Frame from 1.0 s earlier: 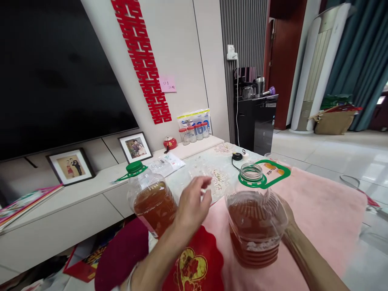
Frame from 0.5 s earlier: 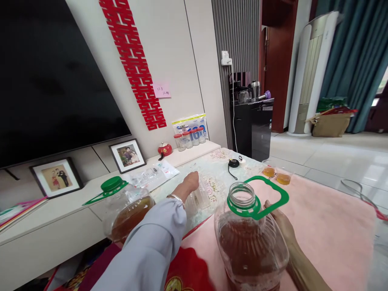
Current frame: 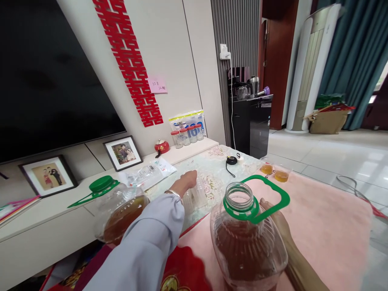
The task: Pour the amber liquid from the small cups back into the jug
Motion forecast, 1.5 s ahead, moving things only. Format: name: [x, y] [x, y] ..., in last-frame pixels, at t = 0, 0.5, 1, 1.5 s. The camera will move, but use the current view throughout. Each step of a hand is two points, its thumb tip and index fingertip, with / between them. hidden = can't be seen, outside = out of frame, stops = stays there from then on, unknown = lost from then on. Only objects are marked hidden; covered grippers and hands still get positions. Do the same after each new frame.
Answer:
open clear plastic jug with green handle: [247, 241] [251, 237] [250, 231] [251, 231]
left hand: [199, 182]/[196, 177] [196, 186]/[193, 183] [197, 201]/[193, 199] [196, 205]/[192, 201]

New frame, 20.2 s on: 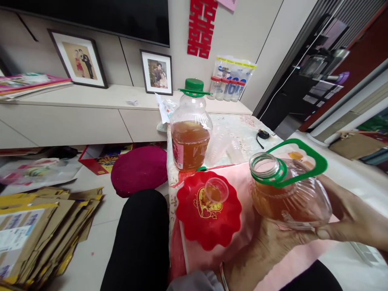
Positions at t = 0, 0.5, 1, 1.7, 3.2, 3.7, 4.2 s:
open clear plastic jug with green handle: [290, 194] [296, 188] [297, 182] [304, 181] [319, 183] stops
right hand: [311, 226]/[297, 167] [311, 219]/[296, 165] [309, 212]/[295, 162] [323, 208]/[302, 163] unknown

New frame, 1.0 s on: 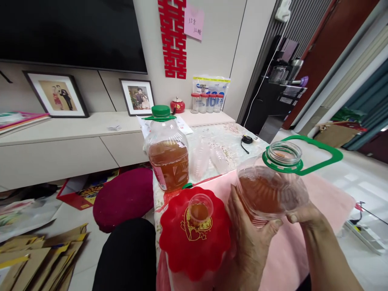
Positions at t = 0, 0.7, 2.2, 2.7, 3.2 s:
open clear plastic jug with green handle: [272, 186] [276, 184] [289, 185] stops
left hand: [277, 218]/[233, 187] [266, 215]/[240, 190] [212, 229]/[183, 195] [215, 219]/[180, 186] [212, 213]/[179, 186]
right hand: [288, 215]/[271, 165] [298, 209]/[276, 165] unknown

